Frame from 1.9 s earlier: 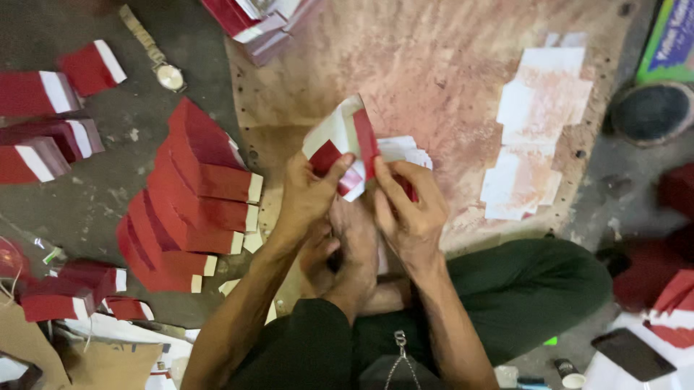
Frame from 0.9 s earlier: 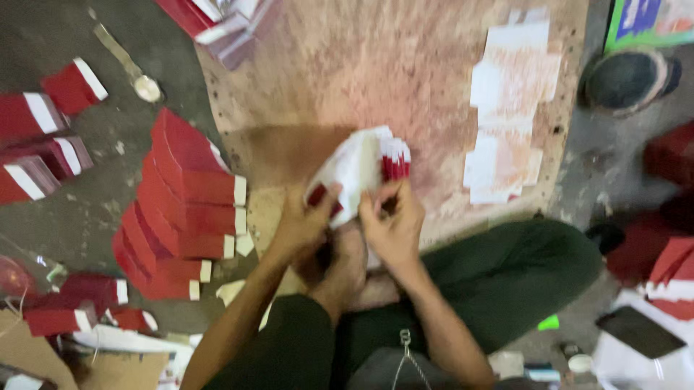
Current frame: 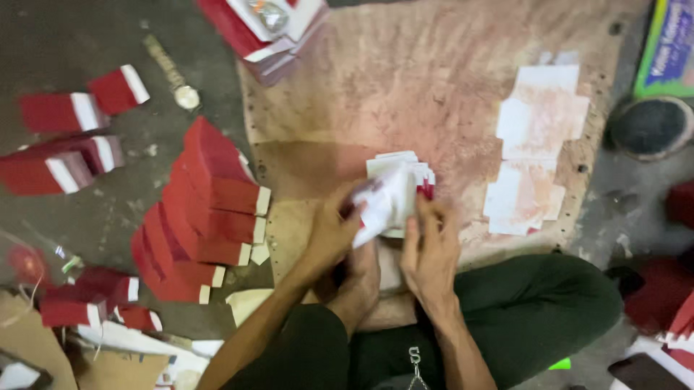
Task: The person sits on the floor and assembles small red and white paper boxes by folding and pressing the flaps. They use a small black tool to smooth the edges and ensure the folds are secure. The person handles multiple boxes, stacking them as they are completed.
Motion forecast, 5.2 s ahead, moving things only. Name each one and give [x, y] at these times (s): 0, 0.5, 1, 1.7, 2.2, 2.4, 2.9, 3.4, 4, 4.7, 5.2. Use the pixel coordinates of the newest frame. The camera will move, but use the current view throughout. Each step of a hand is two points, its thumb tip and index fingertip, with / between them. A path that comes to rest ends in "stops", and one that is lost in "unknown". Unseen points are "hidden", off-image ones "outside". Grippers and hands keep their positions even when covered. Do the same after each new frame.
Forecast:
stack of folded red and white paper boxes: [410, 177] [409, 171] [426, 185] [417, 177] [412, 167] [413, 167] [415, 168] [417, 169] [409, 176] [400, 184] [413, 184]
handful of red and white box blanks: [382, 203] [378, 197] [387, 200] [392, 212] [387, 203] [388, 176] [384, 183] [362, 162] [360, 191] [369, 209] [378, 210]
left hand: [366, 215]/[367, 189] [365, 212]/[369, 189] [366, 209]/[367, 185] [370, 202]/[369, 176] [370, 200]/[366, 174] [367, 197]/[360, 173] [372, 216]/[362, 191] [360, 211]/[349, 188] [350, 194]/[345, 165] [366, 206]/[356, 181] [366, 203]/[357, 179]
right hand: [407, 207]/[410, 189] [403, 200]/[408, 181] [409, 216]/[414, 201] [411, 205]/[418, 185] [407, 201]/[417, 182] [410, 211]/[415, 195] [409, 223]/[410, 213] [396, 224]/[404, 207] [390, 218]/[399, 208] [388, 216]/[395, 192] [397, 217]/[405, 192]

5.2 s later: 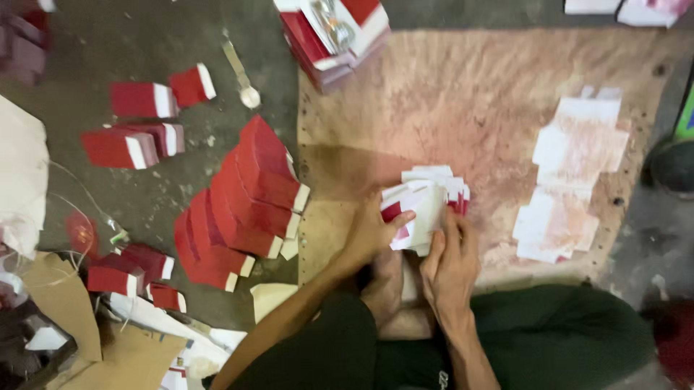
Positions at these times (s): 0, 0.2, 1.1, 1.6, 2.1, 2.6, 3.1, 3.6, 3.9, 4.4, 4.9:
stack of folded red and white paper boxes: [447, 193] [454, 180] [447, 193] [447, 188] [446, 191] [453, 197] [442, 178] [435, 196] [426, 187] [427, 189] [425, 193]
handful of red and white box blanks: [412, 214] [409, 187] [404, 200] [405, 203] [410, 206] [409, 207] [405, 185] [400, 221] [408, 223] [416, 212] hidden
left hand: [400, 207]/[393, 183] [399, 202]/[391, 180] [405, 206]/[396, 182] [406, 203]/[399, 179] [416, 200]/[407, 176] [407, 204]/[397, 181] [393, 185]/[388, 172] [404, 208]/[390, 181] [411, 207]/[408, 186] [403, 202]/[413, 183] [415, 210]/[425, 184]
right hand: [431, 222]/[440, 199] [429, 225]/[436, 212] [419, 223]/[432, 202] [426, 217]/[436, 199] [426, 217]/[437, 194] [423, 226]/[432, 210] [416, 232]/[433, 211] [425, 220]/[430, 206] [433, 216]/[435, 203] [435, 221]/[434, 204] [433, 223]/[441, 184]

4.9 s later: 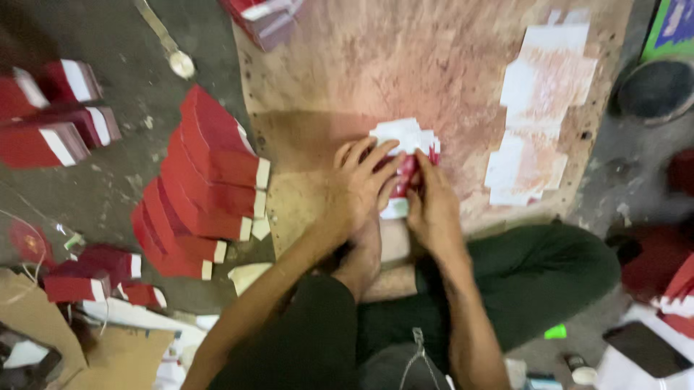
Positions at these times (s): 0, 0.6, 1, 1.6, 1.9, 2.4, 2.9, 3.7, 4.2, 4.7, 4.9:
stack of folded red and white paper boxes: [403, 163] [397, 174] [405, 171] [416, 178] [436, 176] [431, 176] [422, 170] [423, 153] [415, 186] [402, 161] [401, 162]
left hand: [394, 181]/[403, 153] [399, 206]/[392, 144] [399, 187]/[410, 119] [390, 180]/[388, 146] [414, 175]/[405, 162] [418, 193]/[418, 164] [424, 204]/[420, 133] [416, 171]/[396, 150] [401, 192]/[402, 156] [404, 208]/[367, 133] [404, 197]/[376, 130]
right hand: [414, 192]/[418, 152] [413, 144]/[441, 109] [420, 193]/[440, 164] [426, 205]/[450, 164] [440, 177]/[460, 143] [470, 158]/[468, 139] [513, 205]/[491, 126] [433, 188]/[495, 141] [467, 148]/[476, 124] [398, 214]/[454, 140] [427, 221]/[460, 147]

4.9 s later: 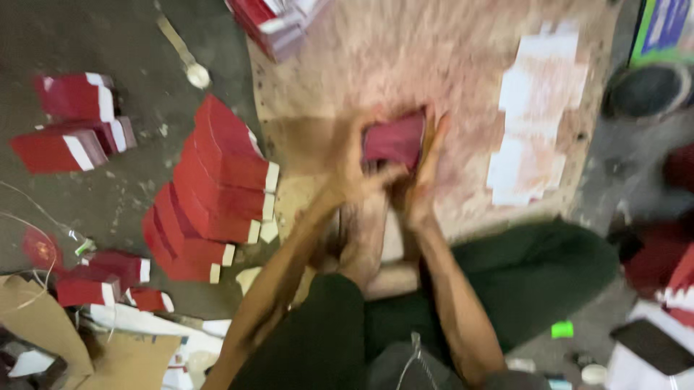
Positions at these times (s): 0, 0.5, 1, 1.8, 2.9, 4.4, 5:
stack of folded red and white paper boxes: [394, 142] [388, 133] [392, 159] [394, 143] [398, 158] [390, 151] [408, 114]
left hand: [397, 180]/[369, 114] [380, 141]/[384, 128] [380, 149]/[378, 133] [375, 140]/[379, 135] [373, 155]/[384, 130] [386, 153]/[391, 138] [361, 138]/[377, 104]
right hand: [419, 192]/[449, 125] [383, 173]/[413, 125] [396, 183]/[434, 147] [383, 176]/[419, 139] [399, 172]/[456, 118] [402, 146]/[410, 115] [408, 133]/[445, 94]

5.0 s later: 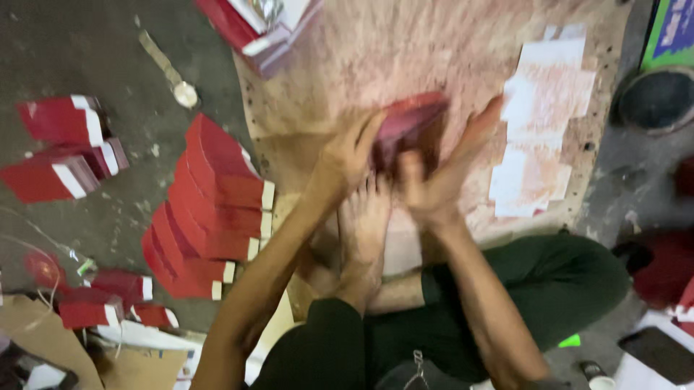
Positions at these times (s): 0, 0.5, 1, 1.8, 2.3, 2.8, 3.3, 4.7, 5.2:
stack of folded red and white paper boxes: [410, 117] [411, 106] [457, 114] [460, 97] [453, 113] [459, 103] [471, 97] [464, 104] [459, 102]
left hand: [361, 145]/[375, 109] [356, 138]/[376, 107] [441, 118]/[446, 102] [419, 130]/[451, 102] [429, 136]/[444, 110] [430, 115]/[454, 90] [421, 109]/[440, 79] [428, 98]/[435, 73] [431, 104]/[421, 83]
right hand: [409, 141]/[448, 100] [447, 100]/[467, 56] [433, 138]/[466, 101] [415, 132]/[485, 91] [457, 114]/[542, 76] [442, 120]/[485, 89] [446, 118]/[455, 115] [445, 120]/[453, 119] [445, 124]/[452, 122]

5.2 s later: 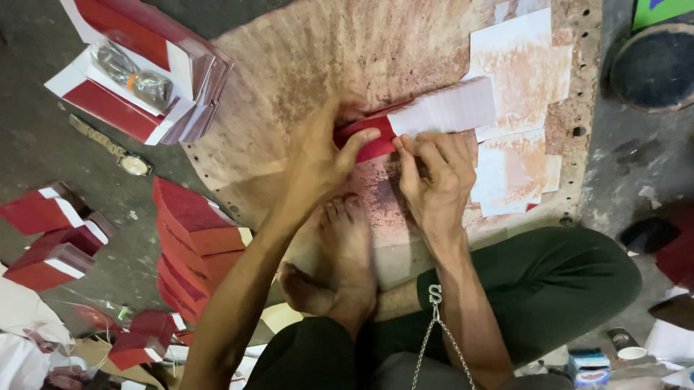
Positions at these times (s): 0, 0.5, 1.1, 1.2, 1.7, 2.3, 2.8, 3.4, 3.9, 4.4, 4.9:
stack of folded red and white paper boxes: [412, 121] [413, 117] [396, 122] [398, 129] [426, 127] [433, 118] [396, 124] [390, 126] [400, 129] [415, 126] [407, 120]
round black pressing tool: [653, 68] [653, 68] [653, 68] [653, 68] [653, 68] outside [436, 117] [430, 109] [524, 112] outside [443, 137]
left hand: [376, 133]/[362, 108] [373, 132]/[366, 113] [382, 164]/[389, 129] [382, 156]/[385, 122] [394, 166]/[397, 131] [398, 161]/[397, 128] [394, 151]/[361, 93] [397, 161]/[359, 106] [384, 155]/[358, 102] [384, 159]/[354, 109] [389, 153]/[351, 92]
right hand: [402, 147]/[408, 145] [401, 142]/[407, 139] [413, 123]/[446, 95] [406, 133]/[440, 103] outside outside [430, 131]/[459, 84] [426, 140]/[457, 97] [494, 141]/[503, 104] outside [418, 156]/[457, 108]

